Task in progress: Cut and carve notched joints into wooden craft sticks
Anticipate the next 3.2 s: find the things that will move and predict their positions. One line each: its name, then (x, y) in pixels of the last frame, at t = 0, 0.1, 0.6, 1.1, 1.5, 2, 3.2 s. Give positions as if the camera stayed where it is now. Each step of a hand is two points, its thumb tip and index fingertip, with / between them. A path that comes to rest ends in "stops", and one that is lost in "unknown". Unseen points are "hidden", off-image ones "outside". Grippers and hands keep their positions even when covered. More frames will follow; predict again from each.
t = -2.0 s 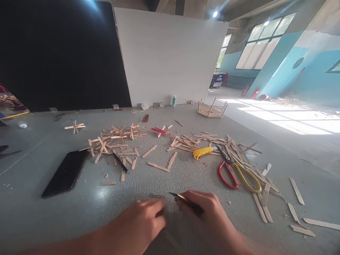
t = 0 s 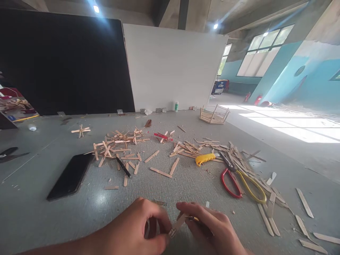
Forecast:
marked wooden craft stick: (176, 227) (177, 221) (165, 189) (166, 191) stops
slim metal craft knife: (201, 225) (195, 226) (191, 205) (180, 202) (176, 203) (175, 202) (170, 195)
left hand: (172, 237)/(170, 242) (173, 233)/(169, 235) (165, 192)/(158, 209) (164, 193)/(160, 211) (164, 194)/(161, 212) (163, 195)/(159, 213) (165, 193)/(172, 185)
right hand: (191, 217)/(179, 209) (190, 219)/(179, 205) (187, 204)/(190, 217) (189, 214)/(177, 194) (190, 220)/(175, 199) (195, 219)/(175, 198) (175, 206)/(180, 215)

